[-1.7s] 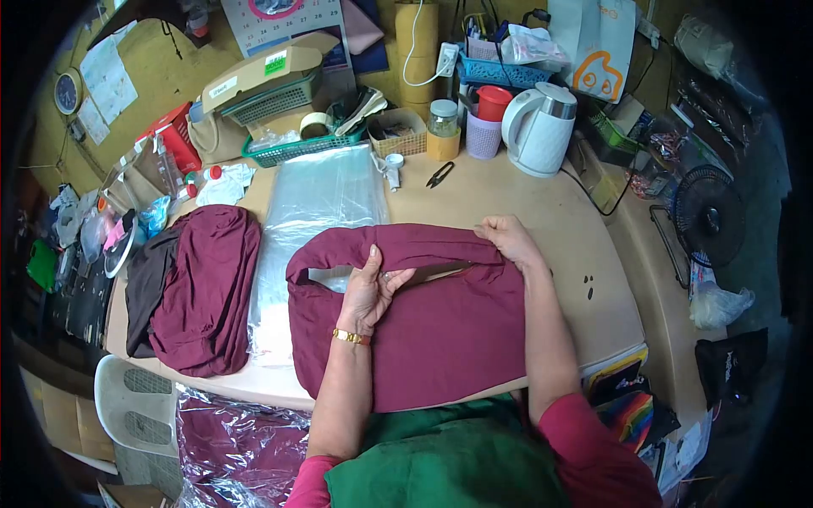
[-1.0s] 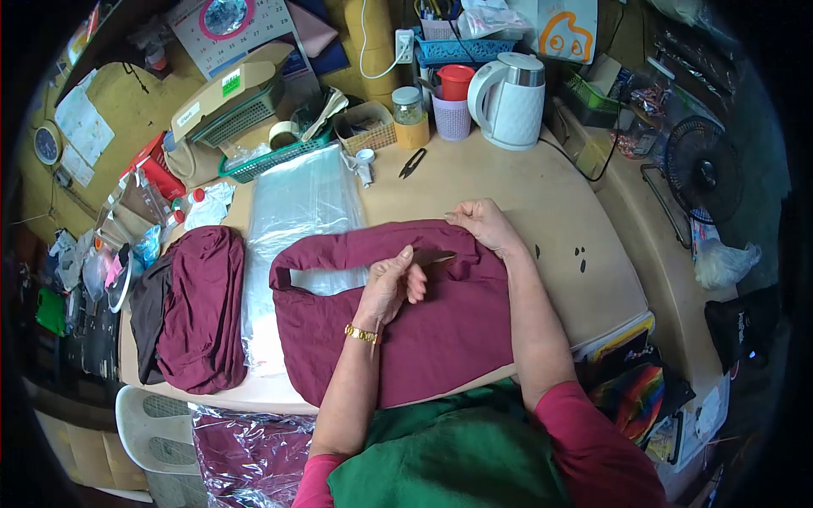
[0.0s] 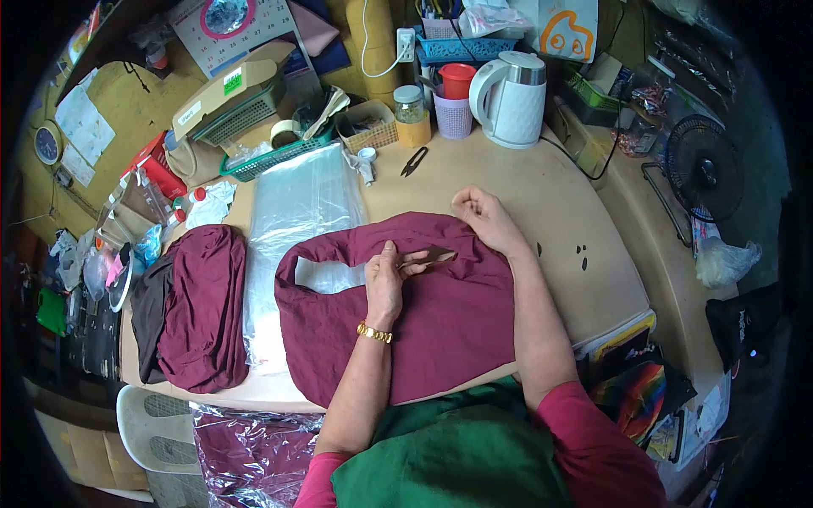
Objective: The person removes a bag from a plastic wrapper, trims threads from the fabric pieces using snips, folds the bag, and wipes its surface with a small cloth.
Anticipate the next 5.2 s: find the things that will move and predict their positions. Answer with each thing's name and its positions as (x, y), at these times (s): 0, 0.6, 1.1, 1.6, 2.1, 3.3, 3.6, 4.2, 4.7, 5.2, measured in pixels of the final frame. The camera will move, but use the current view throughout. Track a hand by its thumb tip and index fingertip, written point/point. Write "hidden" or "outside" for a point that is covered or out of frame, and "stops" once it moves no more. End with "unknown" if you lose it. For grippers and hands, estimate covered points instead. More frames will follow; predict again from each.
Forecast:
left hand: (385, 238)/(410, 256) (397, 237)/(431, 265) (393, 241)/(426, 264) (403, 252)/(419, 274) (398, 244)/(415, 261) (439, 253)/(449, 270) (439, 259)/(444, 274) (434, 254)/(442, 271) (394, 245)/(407, 268) (388, 242)/(404, 252)
right hand: (449, 214)/(454, 214) (445, 229)/(451, 234) (446, 208)/(449, 220) (444, 220)/(451, 226) (440, 257)/(443, 231) (442, 231)/(447, 233) (444, 225)/(447, 230) (445, 225)/(451, 234) (447, 219)/(451, 225) (436, 245)/(448, 219)

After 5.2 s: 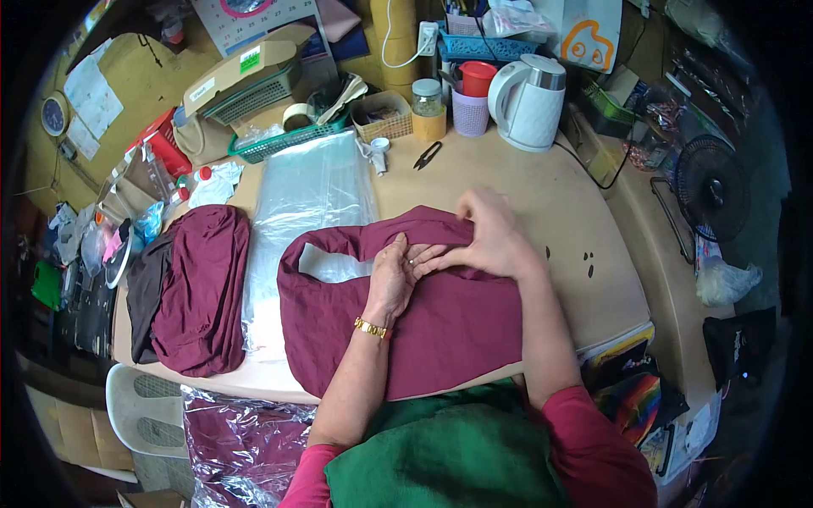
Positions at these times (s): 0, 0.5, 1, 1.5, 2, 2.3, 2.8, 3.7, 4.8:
maroon fabric shoulder bag: (419, 312) (413, 312) (403, 314) (406, 315) (401, 319) (396, 318) (384, 323) (381, 330) (405, 318)
left hand: (400, 233)/(415, 245) (339, 224)/(362, 222) (280, 240)/(314, 215) (354, 242)/(384, 235) (392, 275)/(394, 233) (389, 273)/(398, 242) (338, 240)/(331, 213) (345, 243)/(341, 225) (400, 324)/(381, 284)
right hand: (450, 240)/(465, 215) (474, 223)/(472, 217) (462, 208)/(450, 194) (498, 193)/(487, 184) (374, 245)/(381, 241) (366, 230)/(363, 219) (360, 249)/(338, 236) (311, 259)/(296, 249) (428, 254)/(427, 224)

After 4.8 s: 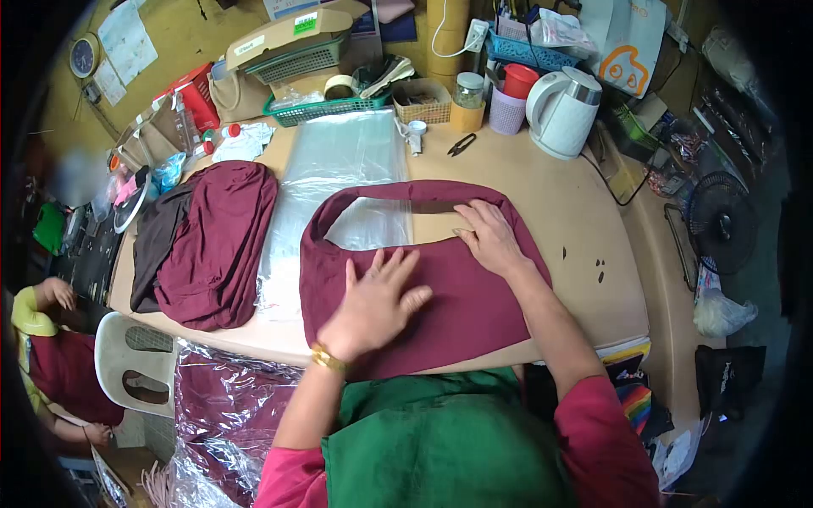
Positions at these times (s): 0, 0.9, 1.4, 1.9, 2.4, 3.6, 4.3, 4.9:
maroon fabric shoulder bag: (428, 292) (420, 286) (418, 301) (435, 320) (437, 316) (437, 314) (436, 289) (430, 292)
small white cloth: hidden (410, 139) (444, 179) (431, 276) (459, 275) (455, 271) (416, 124) (418, 129)
left hand: (428, 293)/(412, 254) (442, 307)/(425, 263) (443, 316)/(429, 271) (467, 335)/(446, 291) (468, 335)/(450, 289) (469, 333)/(446, 288) (462, 314)/(440, 271) (459, 315)/(440, 272)
right hand: (456, 234)/(458, 207) (416, 153)/(406, 144) (437, 175)/(439, 176) (446, 284)/(440, 281) (469, 274)/(466, 276) (467, 274)/(466, 278) (420, 114)/(423, 117) (424, 121)/(424, 122)

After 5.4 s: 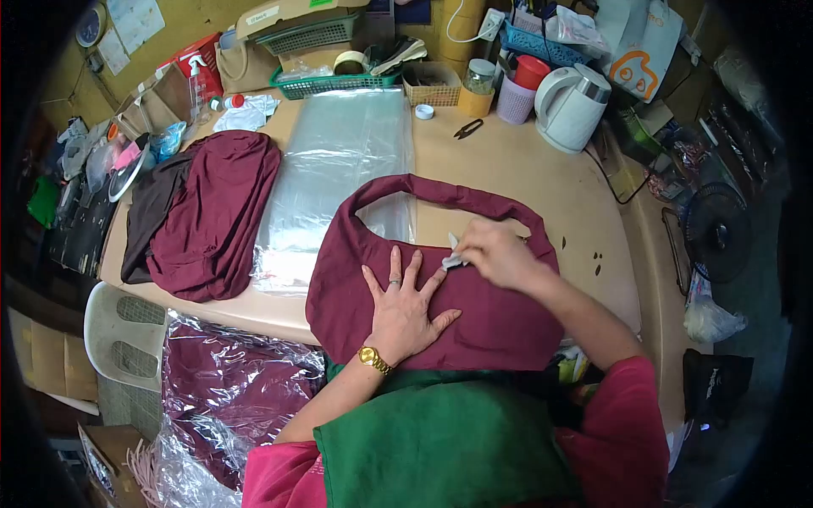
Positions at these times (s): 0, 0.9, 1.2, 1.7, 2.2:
small white cloth: (452, 255) (479, 252) (487, 253) (444, 269) (434, 272)
left hand: (459, 313)/(442, 269) (442, 275)/(434, 242) (438, 304)/(432, 270) (434, 311)/(428, 275) unknown
right hand: (466, 256)/(463, 252) (491, 252)/(492, 249) (494, 254)/(492, 243) (451, 263)/(449, 264) (445, 265)/(446, 263)

